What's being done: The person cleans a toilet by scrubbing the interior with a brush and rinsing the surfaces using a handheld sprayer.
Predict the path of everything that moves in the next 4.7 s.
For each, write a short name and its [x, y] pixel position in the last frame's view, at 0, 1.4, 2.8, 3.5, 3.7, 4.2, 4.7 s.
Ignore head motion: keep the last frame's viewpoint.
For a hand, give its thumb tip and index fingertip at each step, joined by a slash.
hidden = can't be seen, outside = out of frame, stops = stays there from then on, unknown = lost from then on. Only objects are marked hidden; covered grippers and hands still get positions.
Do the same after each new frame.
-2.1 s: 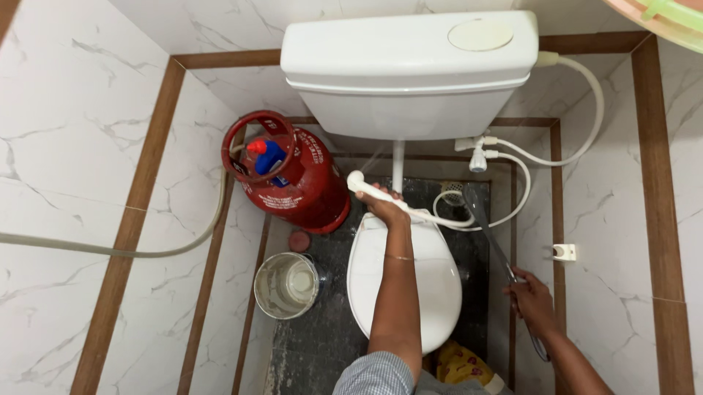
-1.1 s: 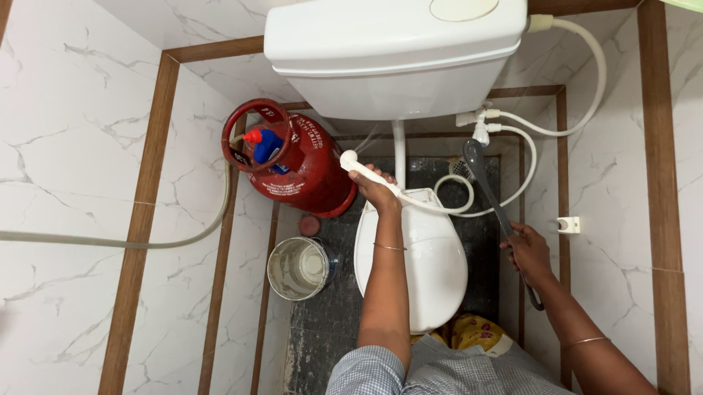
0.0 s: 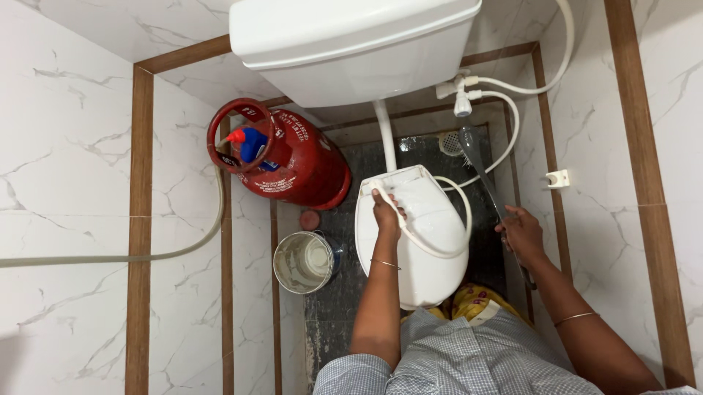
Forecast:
white handheld sprayer: [383, 194] [390, 186] [461, 118] [512, 88] [484, 65] [490, 142] [445, 194]
grey long-handled toilet brush: [494, 199] [507, 201] [525, 203] [534, 206] [534, 206] [533, 218] [529, 268]
left hand: [372, 192]/[394, 197] [382, 184]/[402, 191] [456, 120]/[465, 135] [501, 91]/[515, 109] [475, 73]/[494, 85] [485, 144]/[489, 151] [446, 193]/[440, 211]
right hand: [505, 219]/[506, 206] [515, 220]/[517, 209] [529, 225]/[534, 212] [536, 229]/[540, 216] [537, 228]/[541, 215] [539, 242]/[544, 231] [534, 295]/[540, 282]

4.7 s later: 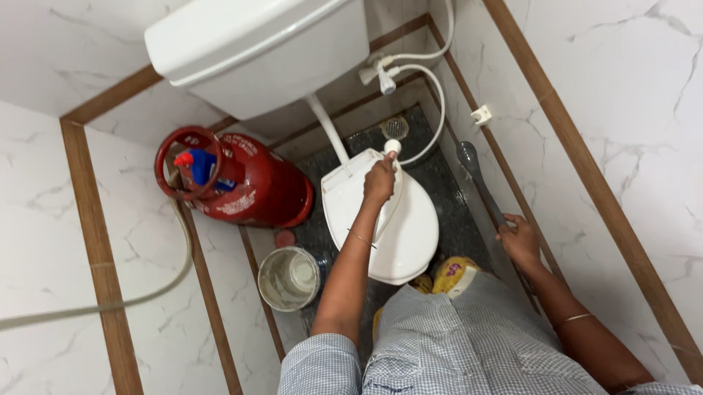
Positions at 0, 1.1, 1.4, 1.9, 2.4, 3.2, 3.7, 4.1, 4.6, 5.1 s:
white handheld sprayer: [392, 155] [402, 328] [367, 333] [364, 325] [346, 314] [364, 314] [363, 303] [337, 291] [345, 281] [314, 249]
grey long-handled toilet brush: [492, 206] [441, 227] [417, 278] [360, 265] [386, 276] [416, 269] [402, 268] [392, 263] [395, 259] [382, 258]
left hand: [390, 152]/[393, 173] [394, 329]/[406, 320] [360, 340]/[373, 325] [357, 333]/[372, 318] [341, 321]/[357, 312] [353, 321]/[367, 306] [353, 314]/[361, 297] [328, 301]/[337, 283] [335, 290]/[346, 275] [307, 257]/[323, 243]
right hand: [503, 228]/[506, 217] [456, 247]/[455, 234] [445, 292]/[431, 278] [373, 269]/[372, 265] [399, 285]/[401, 276] [430, 271]/[431, 264] [424, 270]/[421, 263] [412, 262]/[407, 254] [410, 259]/[405, 252] [401, 257]/[397, 250]

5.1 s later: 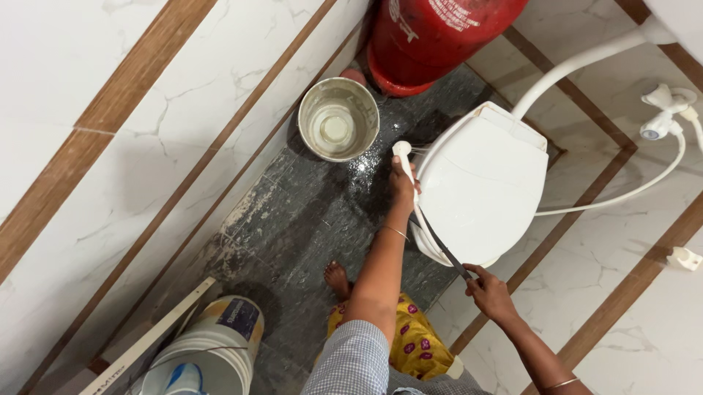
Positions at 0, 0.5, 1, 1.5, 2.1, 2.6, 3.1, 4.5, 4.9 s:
white handheld sprayer: [404, 162] [448, 129] [494, 156] [471, 198] [413, 269] [413, 292] [420, 307] [541, 188] [584, 147]
grey long-handled toilet brush: [448, 255] [476, 242] [515, 182] [530, 265] [442, 291] [468, 337] [465, 335] outside outside
white toilet lid and seat: [482, 187] [482, 187] [482, 187] [482, 187] [482, 187] [482, 187] [482, 187] [594, 103] [590, 111]
left hand: [394, 159]/[415, 169] [438, 126]/[457, 140] [489, 152]/[496, 171] [466, 195]/[475, 207] [406, 265]/[412, 277] [411, 293]/[415, 299] [419, 308]/[421, 311] [540, 189]/[540, 202] [585, 146]/[578, 161]
right hand: [471, 281]/[467, 268] [492, 274]/[491, 259] [518, 195]/[523, 184] [532, 270]/[530, 273] [453, 317]/[455, 304] [465, 357]/[466, 346] [463, 354]/[467, 346] outside outside

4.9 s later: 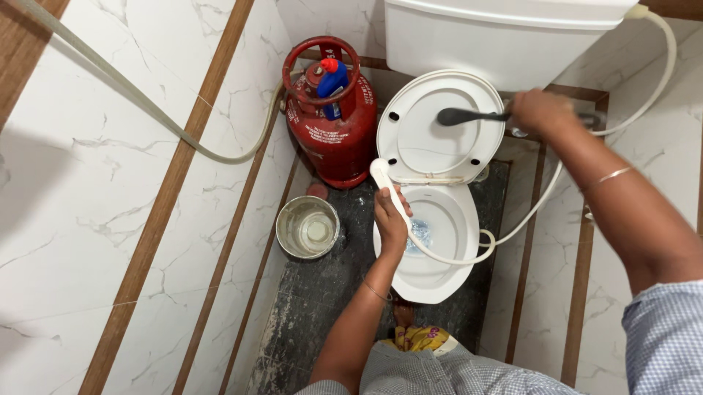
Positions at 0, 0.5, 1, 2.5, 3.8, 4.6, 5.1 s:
white handheld sprayer: [388, 185] [412, 162] [438, 211] [391, 297] [399, 311] [434, 312] [405, 291]
grey long-handled toilet brush: [507, 116] [460, 114] [531, 176] [411, 249] [443, 297] [462, 280] [466, 226]
left hand: [380, 188]/[399, 191] [410, 169]/[425, 173] [433, 213]/[447, 219] [388, 299]/[398, 306] [395, 313]/[401, 323] [425, 320]/[429, 325] [401, 296]/[410, 302]
right hand: [513, 114]/[513, 116] [477, 120]/[457, 108] [542, 201]/[540, 189] [408, 251]/[407, 254] [439, 294]/[446, 303] [467, 296]/[472, 288] [472, 236]/[473, 222]

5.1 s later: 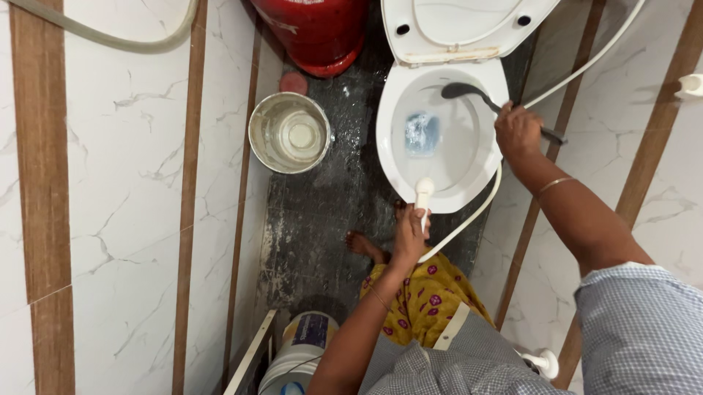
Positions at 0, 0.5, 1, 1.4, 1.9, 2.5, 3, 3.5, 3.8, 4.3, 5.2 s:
white handheld sprayer: [423, 202] [395, 225] [367, 244] [380, 253] [398, 242] [376, 242] [377, 236] [387, 236] [381, 238] [383, 240] [404, 256]
grey long-handled toilet brush: [500, 111] [442, 186] [438, 180] [398, 203] [337, 243] [319, 266] [322, 261] [325, 262] [322, 258] [323, 254] [422, 232]
left hand: [419, 209]/[429, 215] [389, 229]/[403, 227] [353, 252]/[378, 241] [366, 261]/[391, 251] [394, 259]/[411, 252] [368, 251]/[382, 241] [368, 244]/[386, 233] [379, 242]/[397, 234] [374, 246]/[389, 235] [375, 244]/[392, 238] [392, 259]/[408, 252]
right hand: [508, 125]/[511, 104] [458, 196]/[458, 194] [450, 190]/[440, 206] [413, 225]/[414, 237] [350, 261]/[350, 258] [333, 282]/[333, 281] [334, 277]/[335, 275] [336, 276]/[338, 277] [335, 274]/[336, 275] [337, 270]/[336, 269] [436, 266]/[430, 267]

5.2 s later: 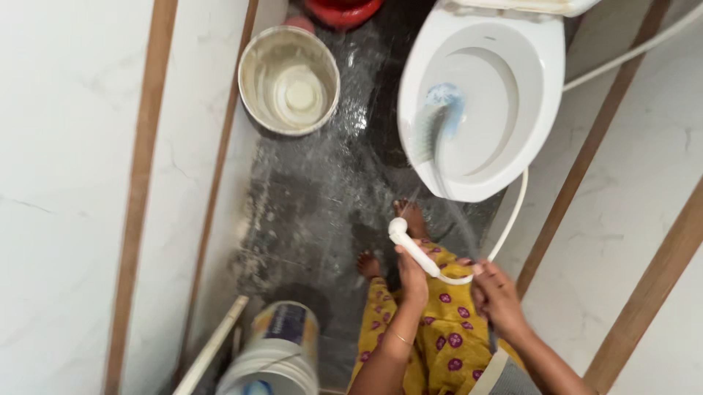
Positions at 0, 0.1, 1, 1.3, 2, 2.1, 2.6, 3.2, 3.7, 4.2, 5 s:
white handheld sprayer: [411, 246] [425, 250] [497, 218] [549, 189] [678, 94] [685, 90] [653, 91] [548, 161] [550, 194] [566, 229] [526, 237]
grey long-handled toilet brush: [456, 217] [503, 220] [512, 284] [514, 281] [532, 268] [533, 269] [529, 266] [530, 274] [547, 277] [572, 272] [564, 291]
left hand: [396, 249]/[416, 241] [413, 254]/[433, 252] [504, 230]/[482, 219] [557, 202]/[529, 191] [696, 105]/[646, 103] [700, 101]/[652, 98] [666, 104]/[633, 97] [558, 167]/[536, 168] [560, 202]/[538, 197] [564, 248]/[551, 234] [520, 243]/[521, 242]
right hand: [477, 270]/[464, 269] [506, 267]/[491, 267] [513, 301]/[492, 300] [515, 298]/[494, 296] [534, 290]/[509, 289] [535, 289]/[510, 288] [534, 287]/[508, 288] [534, 291]/[510, 292] [550, 298]/[525, 297] [572, 301]/[544, 296] [572, 306]/[569, 341]

